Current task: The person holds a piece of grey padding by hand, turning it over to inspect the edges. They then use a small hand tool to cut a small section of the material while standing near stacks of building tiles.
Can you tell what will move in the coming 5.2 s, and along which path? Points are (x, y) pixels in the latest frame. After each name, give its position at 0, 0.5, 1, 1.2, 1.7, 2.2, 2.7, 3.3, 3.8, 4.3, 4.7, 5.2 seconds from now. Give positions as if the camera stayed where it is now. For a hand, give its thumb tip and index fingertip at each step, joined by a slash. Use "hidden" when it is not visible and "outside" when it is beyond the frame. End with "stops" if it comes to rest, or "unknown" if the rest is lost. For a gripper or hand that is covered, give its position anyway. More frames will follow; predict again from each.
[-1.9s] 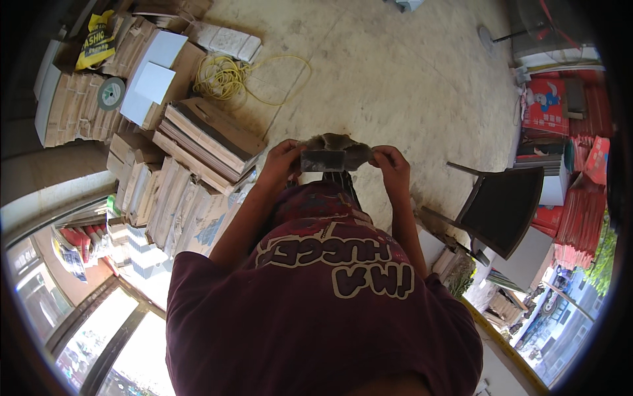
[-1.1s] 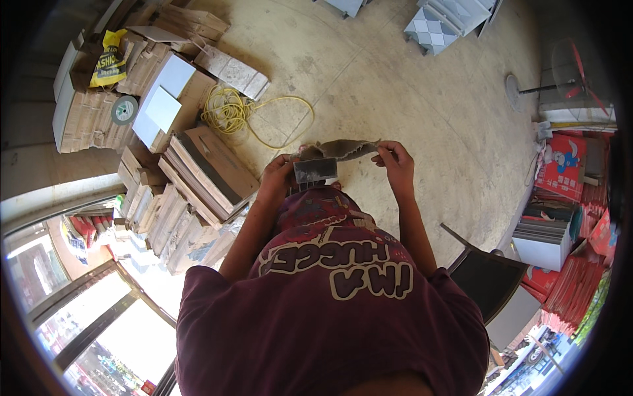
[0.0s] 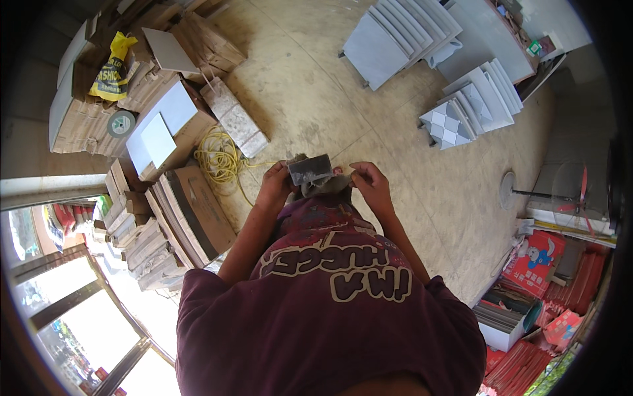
grey cloth-like padding: (329, 183) (349, 101) (331, 69) (325, 45) (305, 13) outside outside outside outside outside outside outside
dark rectangular metal blade: (310, 169) (331, 135) (330, 105) (325, 82) (317, 51) outside outside outside outside outside outside outside
left hand: (290, 165)/(295, 164) (316, 120)/(319, 119) (317, 72)/(318, 74) (310, 49)/(311, 51) (294, 15)/(296, 18) outside outside outside outside outside outside outside
right hand: (355, 175)/(353, 167) (371, 116)/(364, 103) (362, 81)/(359, 80) (350, 55)/(349, 56) (336, 19)/(337, 21) outside outside outside outside outside outside outside

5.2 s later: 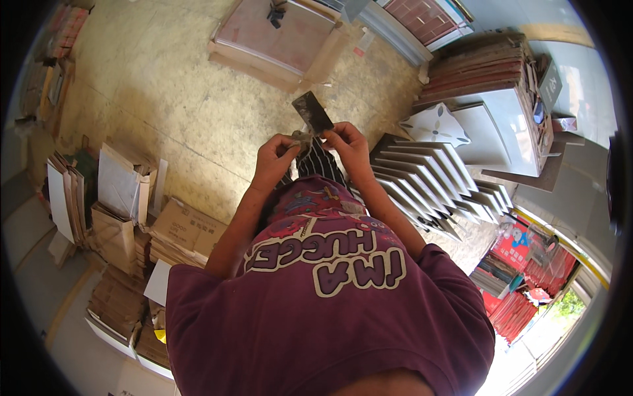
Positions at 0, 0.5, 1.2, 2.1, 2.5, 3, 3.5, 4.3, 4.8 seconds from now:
grey cloth-like padding: (302, 143) (316, 94) (304, 90) (298, 94) (302, 87) (310, 91) (298, 98) (238, 191) (238, 218)
dark rectangular metal blade: (313, 113) (329, 78) (311, 75) (287, 20) stops
left hand: (297, 146)/(295, 145) (315, 109)/(312, 108) (309, 104)/(306, 102) (306, 111)/(304, 108) (310, 103)/(307, 101) (315, 105)/(312, 105) (303, 110)/(300, 110) (245, 197)/(244, 199) (245, 223)/(243, 224)
right hand: (327, 133)/(328, 132) (351, 78)/(351, 80) (320, 63)/(321, 65) (292, 58)/(294, 57) (331, 103)/(331, 104) (345, 55)/(340, 57) outside/(410, 18) outside outside

